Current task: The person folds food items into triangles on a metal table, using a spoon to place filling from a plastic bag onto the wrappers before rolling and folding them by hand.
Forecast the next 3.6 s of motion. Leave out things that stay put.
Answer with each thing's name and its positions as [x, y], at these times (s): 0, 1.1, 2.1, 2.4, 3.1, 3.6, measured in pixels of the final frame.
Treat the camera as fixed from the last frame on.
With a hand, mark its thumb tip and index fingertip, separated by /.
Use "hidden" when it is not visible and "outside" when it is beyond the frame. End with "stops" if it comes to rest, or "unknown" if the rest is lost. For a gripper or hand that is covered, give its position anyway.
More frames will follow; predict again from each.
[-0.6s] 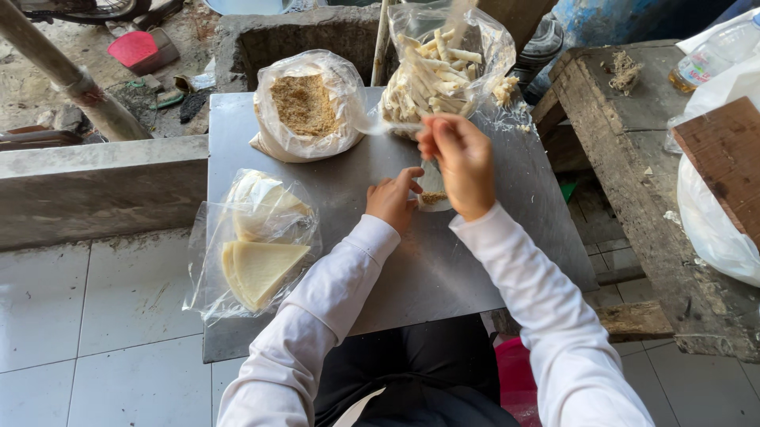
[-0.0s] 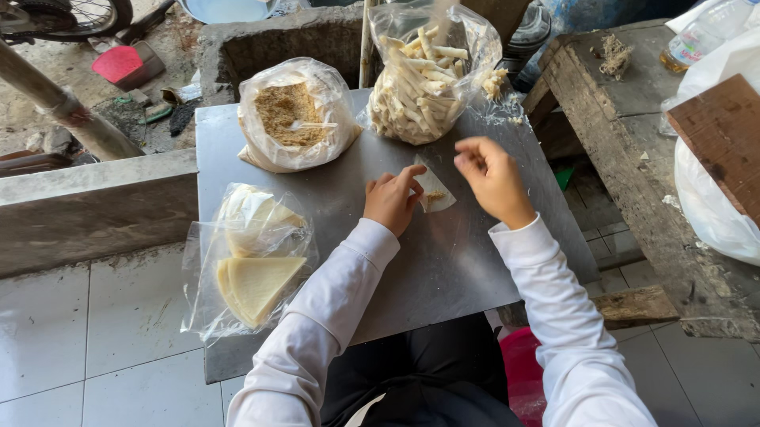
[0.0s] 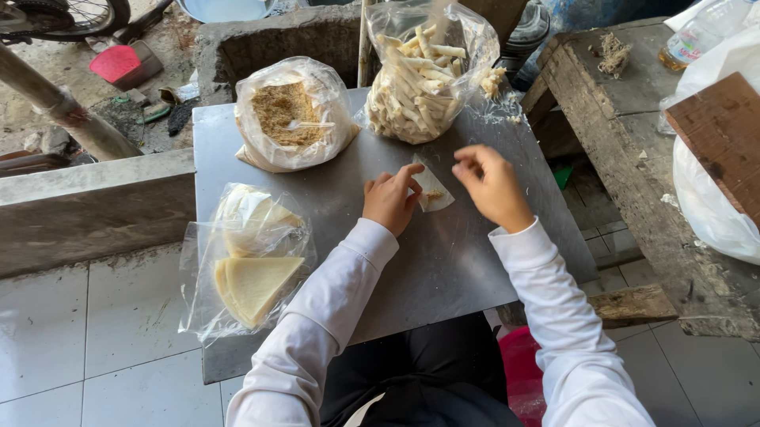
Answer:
triangular pastry wrapper with filling: [431, 187] [427, 180] [428, 180] [422, 177] stops
left hand: [415, 195]/[421, 170] [423, 209]/[430, 184] [422, 194]/[427, 182] [422, 192]/[421, 179] [424, 195]/[425, 179] [418, 181]/[420, 167]
right hand: [454, 167]/[456, 154] [438, 201]/[438, 190] [432, 205]/[435, 194] [434, 187]/[431, 184] [435, 193]/[438, 186] [429, 185]/[432, 178]

